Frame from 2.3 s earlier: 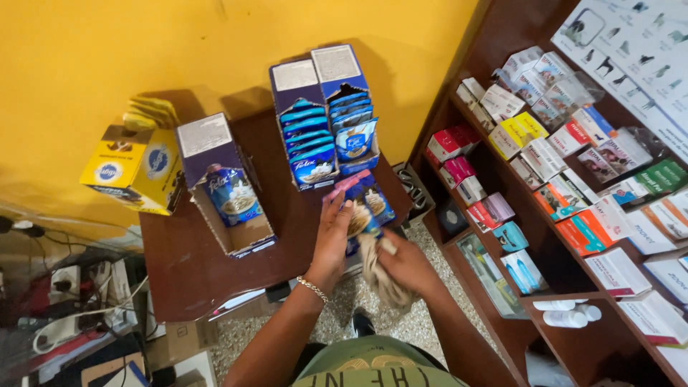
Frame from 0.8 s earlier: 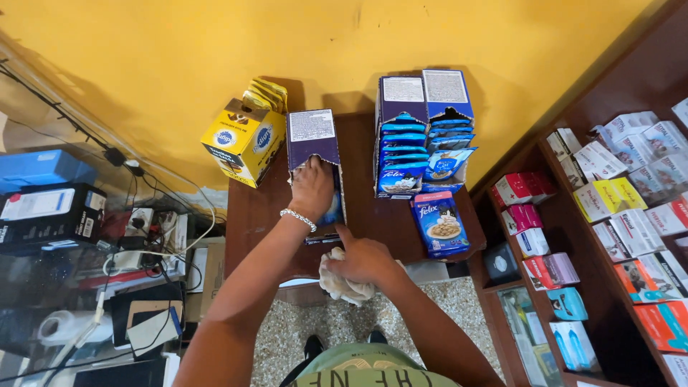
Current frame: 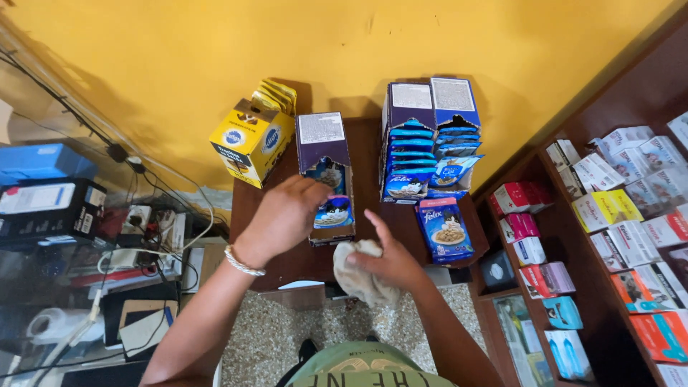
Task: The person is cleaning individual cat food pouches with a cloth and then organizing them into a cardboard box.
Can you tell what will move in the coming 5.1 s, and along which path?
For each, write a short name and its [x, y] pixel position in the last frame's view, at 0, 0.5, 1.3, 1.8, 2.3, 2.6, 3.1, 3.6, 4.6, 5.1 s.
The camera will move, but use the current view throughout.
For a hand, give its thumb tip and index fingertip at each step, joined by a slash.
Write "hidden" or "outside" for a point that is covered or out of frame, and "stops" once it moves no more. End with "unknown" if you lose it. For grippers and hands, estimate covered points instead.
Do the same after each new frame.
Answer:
beige cleaning cloth: [360, 275] [375, 279] [356, 259] [360, 260] [376, 236] [403, 230] [383, 237] [387, 238] [481, 316] [481, 296]
blue Felix cat food pouch: [332, 211] [346, 206] [369, 214] [361, 220] [361, 257] [352, 241] [355, 229] [374, 234] [462, 226] [451, 225]
left hand: [322, 198]/[328, 199] [336, 206]/[349, 194] [325, 215]/[378, 225] [328, 213]/[372, 215] [360, 234]/[373, 213] [329, 223]/[364, 227] [330, 210]/[363, 210] [375, 230]/[369, 195] [470, 224]/[447, 188] [460, 258]/[431, 229]
right hand: [346, 265]/[361, 213] [359, 243]/[354, 238] [354, 240]/[362, 226] [356, 247]/[356, 227] [383, 213]/[391, 202] [403, 210]/[414, 200] [388, 225]/[396, 210] [384, 221]/[384, 208] [466, 290]/[475, 245] [457, 279]/[474, 241]

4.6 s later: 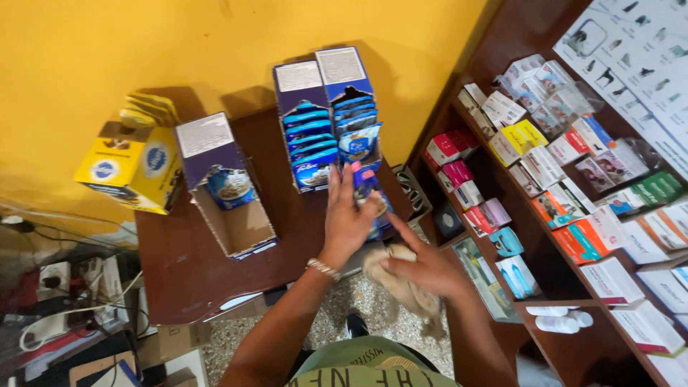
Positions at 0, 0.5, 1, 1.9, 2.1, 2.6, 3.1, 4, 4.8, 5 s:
beige cleaning cloth: [403, 285] [407, 263] [419, 269] [285, 280] [285, 281] [283, 281] [283, 283] [319, 274] [286, 197] [302, 197]
blue Felix cat food pouch: [231, 187] [231, 187] [231, 187] [252, 193] [257, 193] [254, 218] [223, 215] [202, 222] [276, 267] [262, 272]
left hand: [376, 198]/[348, 166] [382, 231]/[353, 208] [334, 228]/[325, 210] [242, 180]/[239, 180] [247, 180]/[245, 182] [243, 196]/[243, 195] [211, 185]/[209, 185] [151, 220]/[226, 190] [249, 246]/[283, 217] [221, 256]/[258, 217]
right hand: [384, 265]/[387, 216] [379, 253]/[393, 210] [391, 255]/[400, 216] [255, 277]/[261, 243] [255, 277]/[260, 241] [252, 275]/[258, 239] [254, 280]/[252, 234] [296, 236]/[283, 221] [279, 181]/[292, 165] [291, 184]/[302, 165]

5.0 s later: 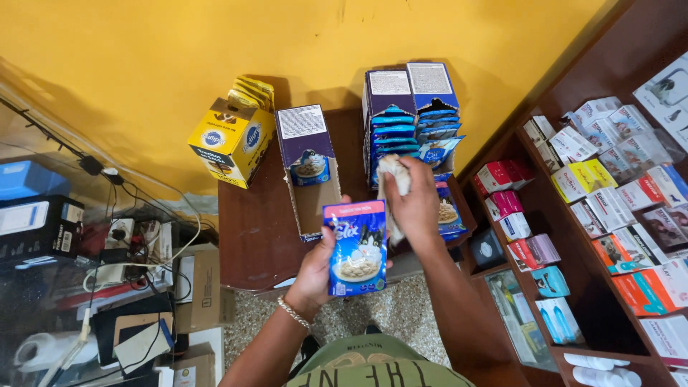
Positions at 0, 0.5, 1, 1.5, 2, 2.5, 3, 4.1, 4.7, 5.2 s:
beige cleaning cloth: [393, 188] [339, 247] [374, 263] [369, 231] [384, 221] [460, 293] [488, 279] [349, 269] [349, 266] [385, 263]
blue Felix cat food pouch: [356, 247] [338, 206] [355, 207] [351, 216] [371, 250] [429, 213] [448, 200] [440, 207] stops
blue Felix cat food pouch: [310, 169] [310, 169] [310, 169] [310, 169] [310, 169] [310, 169] [310, 169] [313, 181] [327, 203] [355, 215]
left hand: [326, 224]/[354, 198] [306, 185]/[341, 184] [333, 184]/[321, 166] [340, 200]/[367, 197] [361, 209]/[383, 215] [424, 201]/[421, 161] [486, 201]/[454, 179] [321, 184]/[315, 163] [317, 210]/[321, 177] [340, 242]/[309, 199]
right hand: [386, 174]/[399, 159] [332, 240]/[334, 218] [374, 208]/[375, 205] [354, 219]/[363, 204] [374, 214]/[387, 202] [439, 274]/[438, 245] [470, 258]/[484, 219] [324, 260]/[328, 226] [326, 254]/[330, 220] [367, 226]/[357, 212]

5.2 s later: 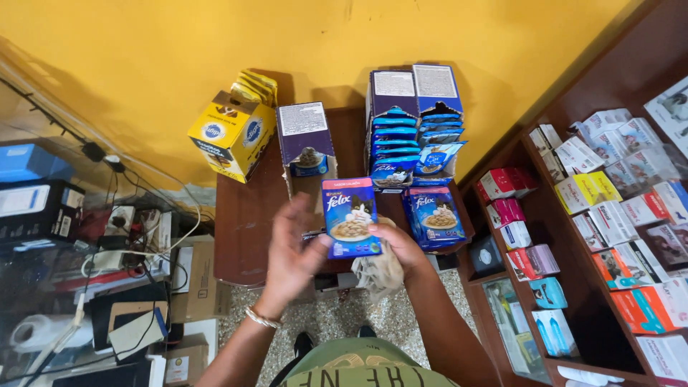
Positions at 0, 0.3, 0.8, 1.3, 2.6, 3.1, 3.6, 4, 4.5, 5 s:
beige cleaning cloth: [378, 269] [379, 264] [336, 229] [388, 220] [380, 210] [377, 270] [340, 258] [386, 216] [375, 235] [426, 295]
blue Felix cat food pouch: [350, 218] [331, 221] [347, 196] [349, 221] [353, 256] [358, 231] [337, 207] [361, 245] [359, 241] [404, 221]
left hand: [333, 245]/[304, 199] [312, 210]/[334, 211] [305, 201]/[350, 189] [325, 217]/[340, 200] [331, 286]/[357, 216] [356, 237]/[341, 200] [316, 204]/[350, 206] [344, 224]/[376, 232] [350, 212]/[384, 233] [423, 211]/[411, 184]
right hand: [363, 229]/[354, 215] [356, 232]/[356, 215] [332, 234]/[340, 214] [384, 192]/[392, 182] [371, 201]/[381, 187] [369, 219]/[369, 210] [332, 255]/[334, 235] [380, 202]/[390, 186] [366, 245]/[364, 220] [417, 301]/[417, 276]

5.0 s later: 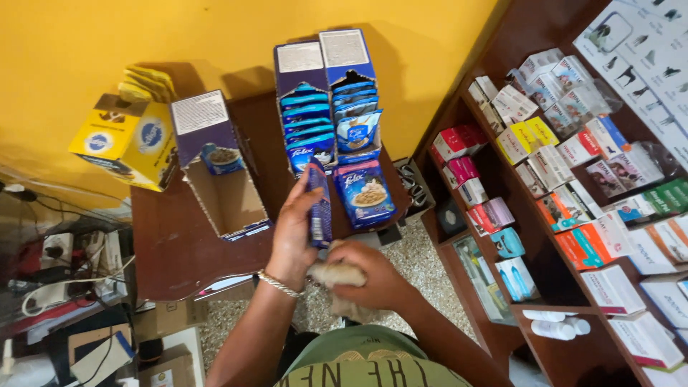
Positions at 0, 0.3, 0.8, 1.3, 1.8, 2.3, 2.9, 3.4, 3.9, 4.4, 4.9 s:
beige cleaning cloth: [341, 282] [395, 243] [411, 251] [281, 271] [259, 270] [271, 263] [277, 250] [279, 275] [199, 244] [269, 198] [211, 243]
blue Felix cat food pouch: [319, 206] [361, 182] [367, 186] [362, 190] stops
blue Felix cat food pouch: [222, 160] [222, 160] [222, 160] [221, 169] [219, 179] [218, 190] [223, 191] [225, 232] [232, 196] [227, 252] [197, 204]
left hand: [325, 194]/[314, 166] [387, 180]/[368, 162] [374, 215]/[356, 179] [237, 177]/[231, 155] [246, 174]/[239, 155] [228, 214]/[221, 184] [228, 229]/[235, 212] [196, 221]/[220, 206] [200, 212]/[228, 204] [183, 230]/[238, 227] [161, 205]/[204, 201]
right hand: [332, 289]/[329, 263] [378, 224]/[391, 189] [399, 242]/[396, 180] [256, 276]/[244, 223] [228, 267]/[237, 223] [233, 240]/[242, 223] [248, 205]/[242, 220] [243, 259]/[241, 261] [201, 232]/[208, 202] [258, 181]/[276, 167] [208, 250]/[194, 225]

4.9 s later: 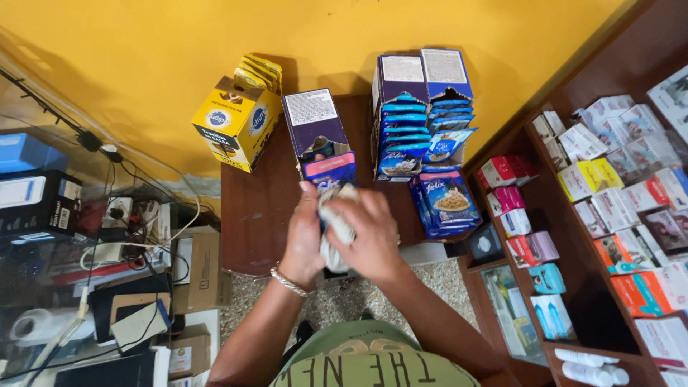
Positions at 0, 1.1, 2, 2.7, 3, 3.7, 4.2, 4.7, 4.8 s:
beige cleaning cloth: [338, 226] [342, 246] [363, 273] [490, 273] [480, 271] [367, 256] stops
blue Felix cat food pouch: [330, 188] [330, 200] [352, 210] [457, 200] [460, 194] hidden hidden hidden hidden
left hand: [304, 184]/[336, 186] [312, 188]/[324, 167] [345, 194]/[349, 166] [496, 186]/[461, 175] [458, 195]/[446, 188] [329, 155]/[323, 155] [327, 160]/[328, 166] [325, 154]/[322, 156] [325, 153]/[324, 157]
right hand: [330, 232]/[328, 207] [327, 247]/[325, 226] [350, 282]/[351, 263] [475, 245]/[497, 208] [458, 257]/[472, 209] [343, 240]/[347, 217] stops

